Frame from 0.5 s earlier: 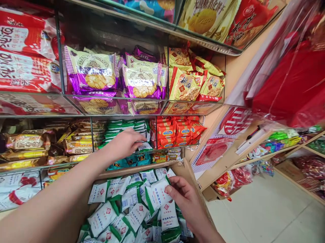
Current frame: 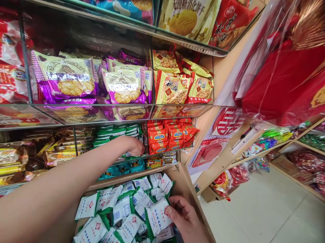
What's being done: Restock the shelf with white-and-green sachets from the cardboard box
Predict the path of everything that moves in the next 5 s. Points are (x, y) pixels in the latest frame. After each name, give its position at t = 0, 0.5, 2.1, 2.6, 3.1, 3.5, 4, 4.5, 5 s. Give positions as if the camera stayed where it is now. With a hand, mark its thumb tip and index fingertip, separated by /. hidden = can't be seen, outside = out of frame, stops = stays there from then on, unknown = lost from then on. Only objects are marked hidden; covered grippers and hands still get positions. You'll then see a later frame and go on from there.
white-and-green sachet: (158, 217) (156, 221) (129, 151) (126, 152) (128, 153) (132, 151) stops
right hand: (168, 206)/(166, 204) (164, 212)/(163, 208) (127, 144)/(128, 142) (129, 140)/(127, 140) (130, 146)/(130, 144) (140, 226)/(144, 213) (154, 242)/(155, 220) (141, 192)/(148, 201) (135, 217)/(133, 195)

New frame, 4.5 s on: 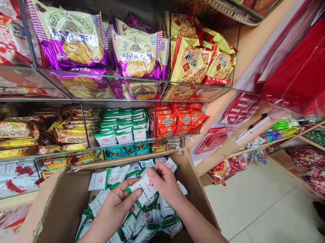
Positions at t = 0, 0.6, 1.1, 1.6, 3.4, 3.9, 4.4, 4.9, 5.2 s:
white-and-green sachet: (144, 188) (140, 186) (137, 135) hidden (137, 132) hidden hidden hidden hidden
white-and-green sachet: hidden hidden hidden hidden (140, 203) (135, 131) (134, 136) stops
left hand: (143, 190)/(140, 183) (128, 178)/(127, 179) (137, 136)/(137, 120) (135, 136)/(137, 120) (134, 195)/(140, 188) unknown
right hand: (149, 171)/(155, 179) (145, 190)/(142, 172) (142, 130)/(142, 130) unknown

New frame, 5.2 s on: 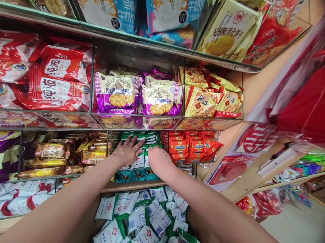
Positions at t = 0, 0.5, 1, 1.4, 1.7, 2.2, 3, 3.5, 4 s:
white-and-green sachet: hidden hidden hidden hidden hidden (153, 232) (154, 234) (147, 235) (154, 225)
left hand: (142, 150)/(144, 141) (144, 161)/(145, 143) (140, 158)/(143, 145) (145, 197)/(156, 181) unknown
right hand: (154, 155)/(151, 153) (151, 156)/(150, 152) (143, 233)/(145, 226) (160, 215)/(151, 201) (156, 233)/(155, 211) (155, 208)/(155, 214) (164, 206)/(162, 210) outside/(153, 209) (158, 215)/(162, 222)

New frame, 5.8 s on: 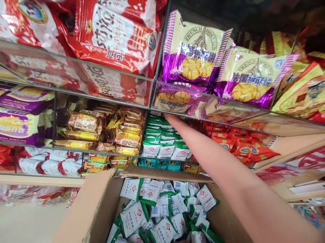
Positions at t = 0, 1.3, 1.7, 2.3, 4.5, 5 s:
white-and-green sachet: hidden hidden (171, 207) (185, 214) (170, 119) hidden

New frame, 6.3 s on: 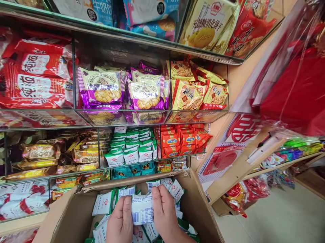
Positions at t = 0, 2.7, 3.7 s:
white-and-green sachet: (142, 209) (113, 158) (113, 158)
white-and-green sachet: hidden (136, 208) (142, 212)
left hand: (133, 196)/(135, 207) (132, 233)/(137, 215) (132, 200)/(136, 207)
right hand: (154, 189)/(155, 201) (142, 213)/(137, 204) (151, 192)/(154, 206)

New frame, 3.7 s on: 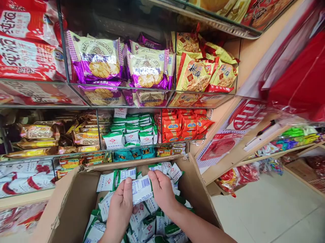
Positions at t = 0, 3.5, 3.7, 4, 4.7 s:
white-and-green sachet: (142, 190) (112, 140) stops
white-and-green sachet: hidden hidden (144, 190) (143, 180) (139, 178)

